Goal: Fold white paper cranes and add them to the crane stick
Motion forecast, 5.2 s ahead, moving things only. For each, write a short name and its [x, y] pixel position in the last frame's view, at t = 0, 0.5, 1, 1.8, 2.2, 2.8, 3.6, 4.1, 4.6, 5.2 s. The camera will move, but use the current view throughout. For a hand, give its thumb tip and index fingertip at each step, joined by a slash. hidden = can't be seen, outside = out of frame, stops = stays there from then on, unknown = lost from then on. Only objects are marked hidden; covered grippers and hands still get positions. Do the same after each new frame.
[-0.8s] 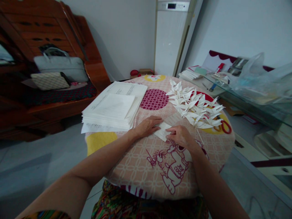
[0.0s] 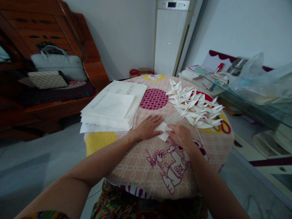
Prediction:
left hand: [163, 133]/[164, 119] [163, 133]/[164, 120] [163, 133]/[164, 119] [162, 134]/[165, 126] [162, 137]/[168, 130] [159, 134]/[161, 126] [157, 133]/[152, 132] [158, 133]/[162, 130] [160, 138]/[164, 129] [160, 134]/[164, 128]
right hand: [167, 131]/[168, 127] [166, 129]/[165, 124] [173, 127]/[174, 131] [171, 128]/[169, 127] [171, 128]/[169, 127] [171, 128]/[169, 127] [171, 128]/[169, 127] [171, 128]/[168, 127] [171, 127]/[171, 126] [171, 126]/[171, 128]

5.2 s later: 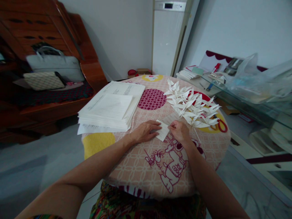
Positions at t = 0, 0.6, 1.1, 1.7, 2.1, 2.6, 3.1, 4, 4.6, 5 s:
small folded white paper square: [162, 130] [161, 128] [157, 127] [158, 136] [158, 128] stops
left hand: [158, 134]/[162, 128] [156, 129]/[157, 114] [154, 121]/[153, 112] [159, 127]/[162, 120] [160, 129]/[158, 114] [158, 129]/[155, 113] [154, 127]/[154, 112] [153, 128]/[161, 129] [157, 136]/[160, 129] [158, 137]/[160, 131]
right hand: [169, 126]/[169, 128] [168, 124]/[170, 127] [166, 126]/[168, 130] [164, 127]/[166, 131] [166, 122]/[167, 126] [167, 123]/[169, 126] [168, 125]/[169, 130] [170, 126]/[168, 127] [167, 134]/[164, 131] [164, 136]/[163, 134]

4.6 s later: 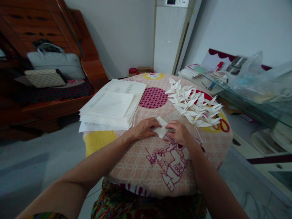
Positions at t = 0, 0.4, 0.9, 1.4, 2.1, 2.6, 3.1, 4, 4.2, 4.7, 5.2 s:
left hand: [159, 135]/[162, 128] [159, 136]/[162, 130] [159, 136]/[161, 132] [159, 132]/[159, 133] [156, 130]/[156, 130] [153, 128]/[153, 129] [153, 127]/[152, 128] [147, 129]/[149, 128] [149, 126]/[149, 127] [150, 126]/[150, 127] [155, 144]/[158, 134]
right hand: [169, 133]/[165, 130] [165, 135]/[164, 132] [165, 133]/[165, 135] [166, 132]/[166, 135] [165, 128]/[165, 131] stops

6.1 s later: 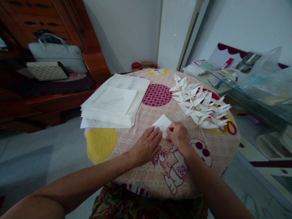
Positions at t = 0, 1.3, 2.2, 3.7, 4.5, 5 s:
left hand: [159, 147]/[162, 134] [166, 148]/[165, 131] [165, 148]/[166, 132] [158, 127]/[157, 115] [164, 127]/[171, 113] [164, 125]/[166, 110]

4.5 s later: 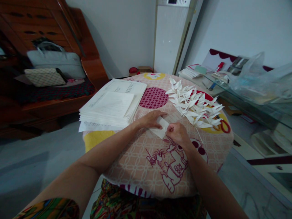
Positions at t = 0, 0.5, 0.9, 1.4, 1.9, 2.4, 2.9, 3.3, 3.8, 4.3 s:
left hand: [161, 128]/[168, 114] [161, 127]/[162, 112] [166, 126]/[166, 118] [164, 120]/[162, 122] [162, 123]/[158, 124] [159, 121]/[155, 122] [159, 123]/[155, 124] [157, 126]/[159, 122] [154, 128]/[158, 127] [156, 137]/[158, 133]
right hand: [168, 132]/[166, 133] [166, 130]/[167, 129] [169, 122]/[168, 124] [165, 126]/[165, 127] unknown

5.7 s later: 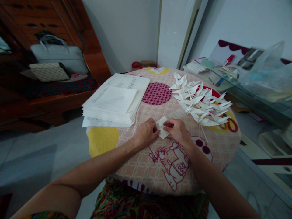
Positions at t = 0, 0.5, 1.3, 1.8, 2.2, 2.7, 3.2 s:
left hand: [158, 130]/[155, 132] [157, 131]/[160, 126] stops
right hand: [165, 128]/[162, 126] [164, 128]/[162, 126] [165, 127]/[162, 126] [165, 127]/[162, 126] [168, 125]/[164, 124] [172, 128]/[168, 124] [172, 128]/[169, 128]

